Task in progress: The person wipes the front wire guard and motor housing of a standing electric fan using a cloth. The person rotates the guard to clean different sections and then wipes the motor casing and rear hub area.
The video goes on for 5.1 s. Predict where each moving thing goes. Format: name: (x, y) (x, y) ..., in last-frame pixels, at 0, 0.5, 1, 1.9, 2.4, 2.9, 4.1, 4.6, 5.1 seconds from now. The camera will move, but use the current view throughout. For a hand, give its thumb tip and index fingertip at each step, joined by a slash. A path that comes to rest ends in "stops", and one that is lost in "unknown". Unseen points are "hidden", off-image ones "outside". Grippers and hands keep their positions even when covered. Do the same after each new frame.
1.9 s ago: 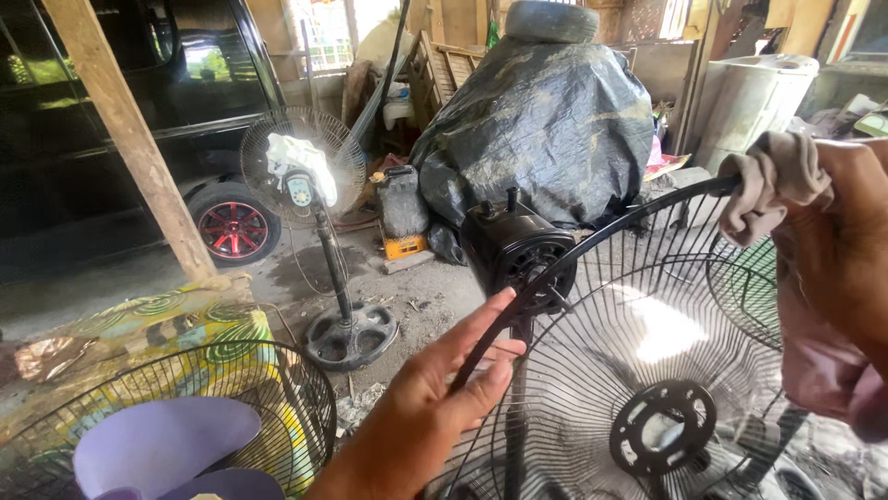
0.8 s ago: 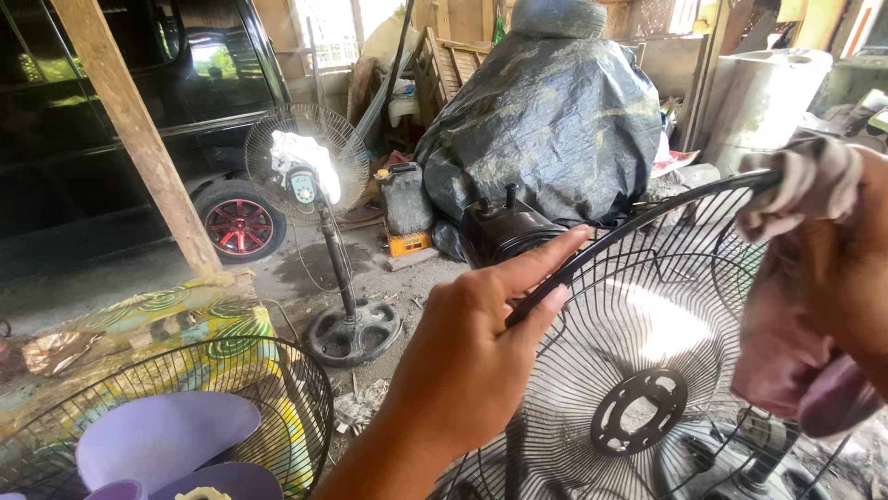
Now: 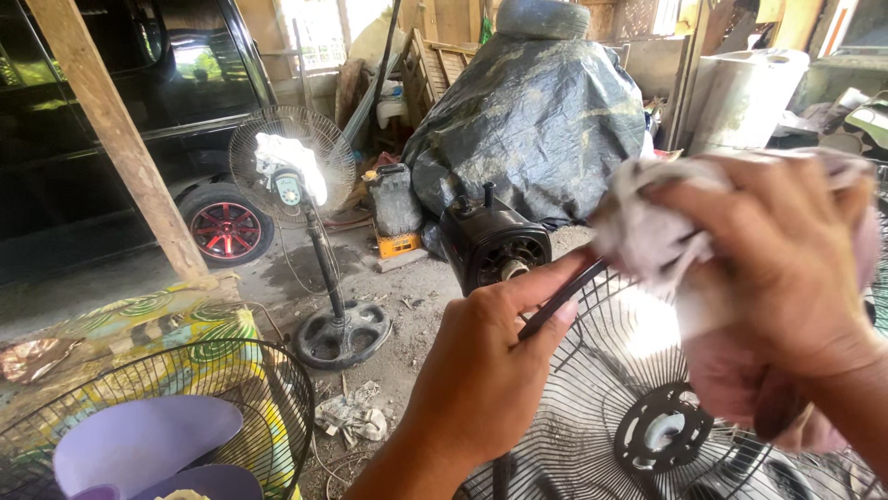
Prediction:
black wire fan guard with ring hub: (663, 429) (680, 425) (682, 383) (710, 242) (699, 229) (710, 265) (765, 341) (813, 344) (803, 333)
pink cloth: (715, 285) (834, 273) (735, 273) (810, 290) (698, 349) (752, 262) (768, 262) (715, 315) (609, 253)
left hand: (570, 308)/(583, 259) (543, 328)/(543, 271) (627, 278)/(628, 234) (495, 215)/(484, 171) (483, 221)/(477, 189) (493, 242)/(489, 218) (550, 283)/(544, 243) (562, 287)/(569, 245) (556, 274)/(559, 239)
right hand: (671, 247)/(684, 184) (735, 232)/(763, 177) (678, 229)/(697, 164) (760, 319)/(773, 304) (599, 364)/(579, 310) (732, 266)/(743, 206) (750, 172)/(766, 121) (609, 300)/(596, 239) (602, 307)/(579, 278)

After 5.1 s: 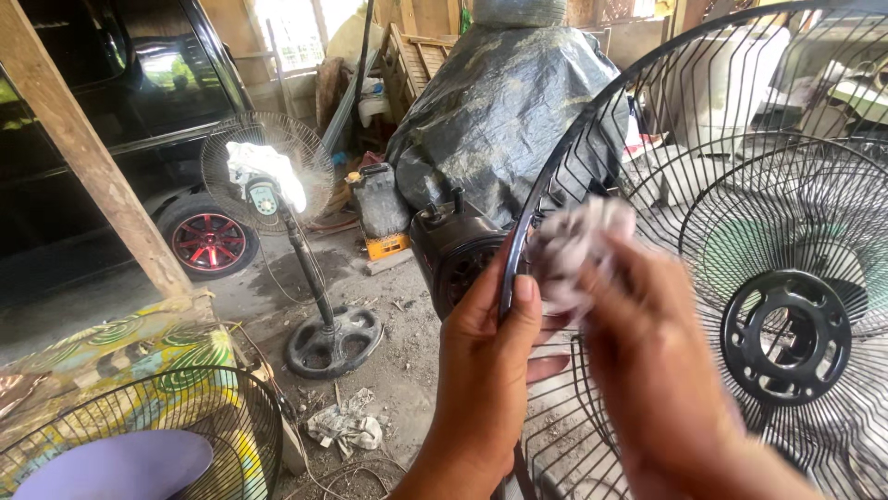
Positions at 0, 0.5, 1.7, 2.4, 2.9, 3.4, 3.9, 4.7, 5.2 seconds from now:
black wire fan guard with ring hub: (785, 337) (752, 358) (640, 207) (638, 205) (693, 224) (699, 256) (730, 273) (663, 264) (625, 241)
pink cloth: (583, 257) (766, 263) (691, 380) (648, 315) (697, 324) (784, 213) (680, 296) (809, 249) (751, 364)
left hand: (525, 286)/(530, 245) (509, 292)/(510, 247) (403, 223)/(392, 188) (393, 235)/(384, 196) (429, 246)/(424, 209) (432, 265)/(432, 231) (462, 266)/(463, 220) (411, 258)/(417, 219) (385, 245)/(389, 210)
right hand: (578, 314)/(553, 285) (754, 156)/(741, 148) (585, 385)/(572, 345) (650, 354)/(629, 323) (602, 354)/(585, 297) (762, 217)/(779, 198) (576, 335)/(551, 275) (785, 249)/(773, 232) (687, 376)/(679, 340)

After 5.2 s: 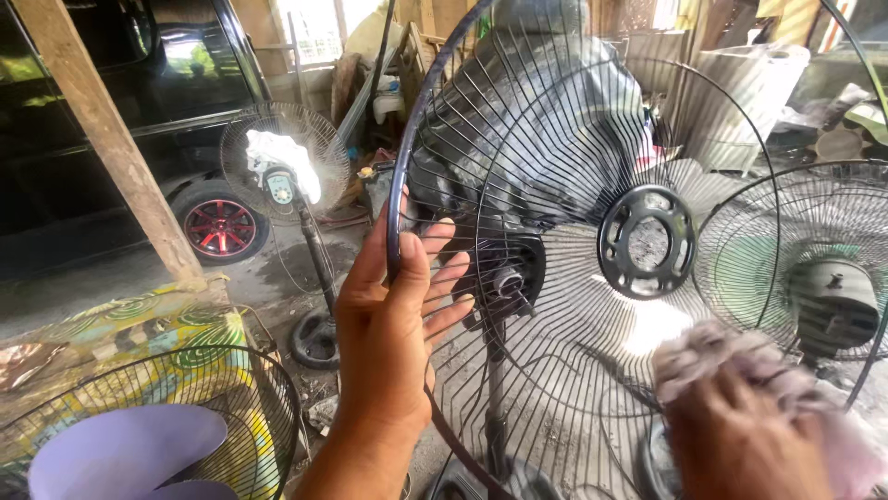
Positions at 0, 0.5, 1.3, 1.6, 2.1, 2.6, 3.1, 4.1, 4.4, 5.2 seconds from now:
black wire fan guard with ring hub: (647, 242) (517, 182) (165, 286) (147, 340) (144, 404) (144, 431) (184, 426) (150, 428) stops
pink cloth: (756, 375) (604, 397) (314, 398) (287, 414) (282, 432) (247, 444) (227, 449) (574, 298) (617, 287) (541, 272)
left hand: (410, 232)/(412, 200) (200, 257)/(207, 209) outside outside outside outside outside (392, 302)/(405, 280) (489, 270)/(495, 234) (500, 261)/(492, 238)
right hand: (692, 383)/(685, 348) (501, 487)/(470, 416) outside/(229, 499) outside outside outside (243, 472)/(207, 456) (591, 199)/(575, 215) (641, 197)/(633, 189) (517, 261)/(513, 233)

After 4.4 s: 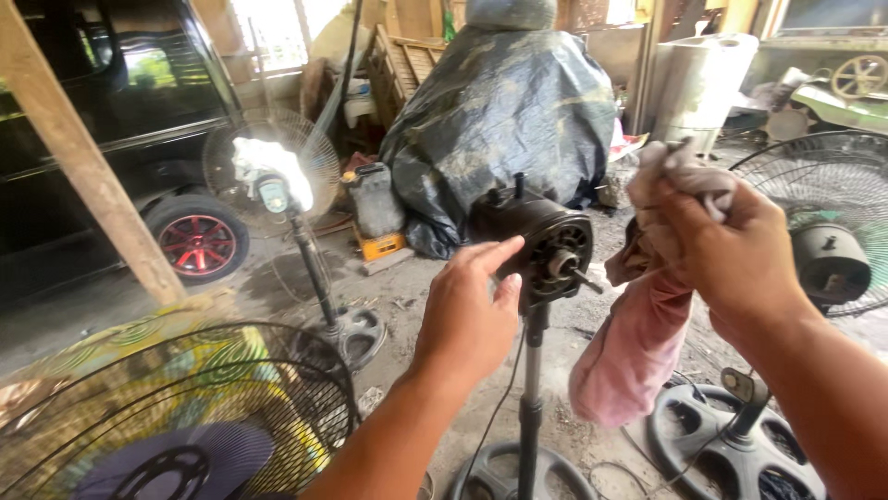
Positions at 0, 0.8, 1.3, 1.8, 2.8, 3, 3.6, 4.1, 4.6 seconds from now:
pink cloth: (649, 285) (555, 274) (555, 297) (528, 240) (531, 238) (563, 270) (554, 265) (578, 277) (595, 371)
left hand: (515, 278)/(517, 239) (512, 265)/(502, 242) (510, 261)/(490, 231) (501, 262)/(495, 248) (504, 264)/(489, 239) (502, 264)/(487, 241) (503, 269)/(487, 236) (495, 279)/(482, 239) (604, 339)/(576, 319)
right hand: (670, 192)/(657, 184) (529, 264)/(522, 235) (557, 238)/(561, 243) (515, 253)/(507, 241) (515, 213)/(521, 247) (503, 219)/(517, 232) (521, 203)/(514, 225) (558, 229)/(543, 210) (588, 296)/(563, 312)

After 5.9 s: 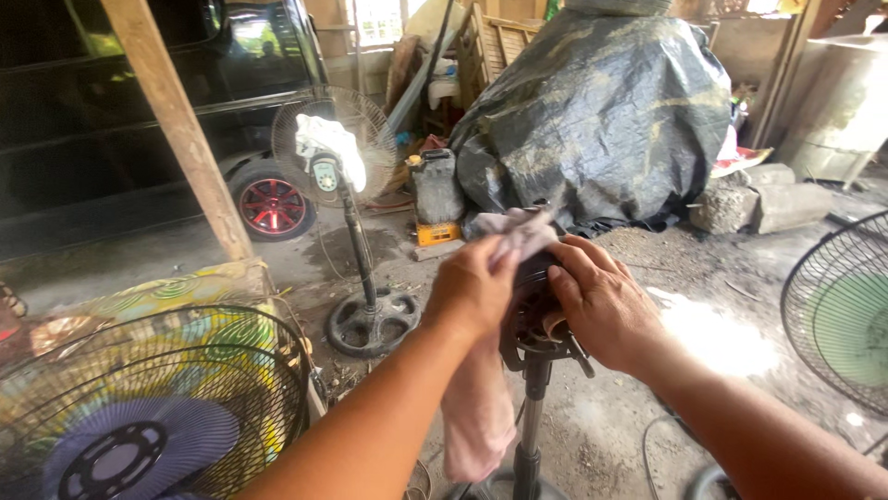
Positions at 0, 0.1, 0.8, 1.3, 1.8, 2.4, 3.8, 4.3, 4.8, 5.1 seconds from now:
pink cloth: (481, 354) (481, 345) (493, 351) (474, 269) (519, 202) (478, 308) (488, 376) (532, 397) (498, 288) (513, 388)
left hand: (520, 249)/(510, 238) (508, 248)/(501, 236) (468, 244)/(486, 234) (543, 192)/(533, 196) (549, 216)/(525, 208) (521, 226)/(489, 206) (487, 288)/(500, 279) (491, 309)/(498, 308) (534, 325)/(532, 264) (524, 366)/(495, 332)
right hand: (558, 270)/(554, 246) (559, 270)/(554, 243) (559, 273)/(553, 241) (556, 276)/(552, 245) (555, 277)/(551, 242) (557, 278)/(553, 243) (560, 281)/(560, 246) (563, 280)/(560, 243) (566, 290)/(548, 261) (594, 291)/(589, 248)

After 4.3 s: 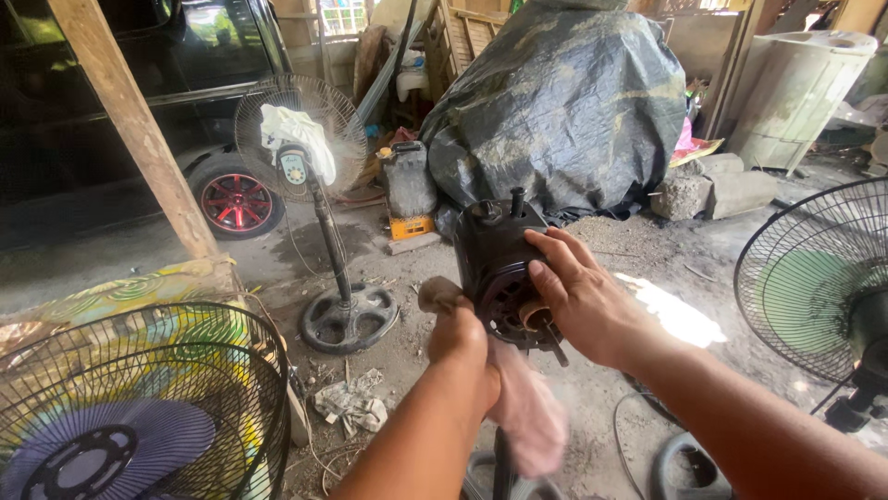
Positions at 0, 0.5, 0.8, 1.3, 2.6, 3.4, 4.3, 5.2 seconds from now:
pink cloth: (506, 382) (473, 274) (489, 375) (564, 386) (555, 297) (536, 374) (589, 388) (691, 459)
black plastic motor front cover: (520, 306) (520, 306) (520, 306) (520, 306) (520, 306) (520, 306) (536, 311) (594, 389)
left hand: (465, 298)/(472, 298) (508, 310)/(505, 250) (498, 352)/(469, 321) (569, 352)/(579, 379) (485, 291)/(500, 245) (488, 293)/(502, 248) (492, 309)/(479, 266) (481, 361)/(509, 396)
right hand: (535, 265)/(531, 230) (538, 276)/(520, 249) (564, 275)/(558, 234) (553, 397)/(547, 375) (532, 343)/(520, 303) (536, 322)/(556, 302) (559, 309)/(589, 296) (640, 404)/(627, 363)

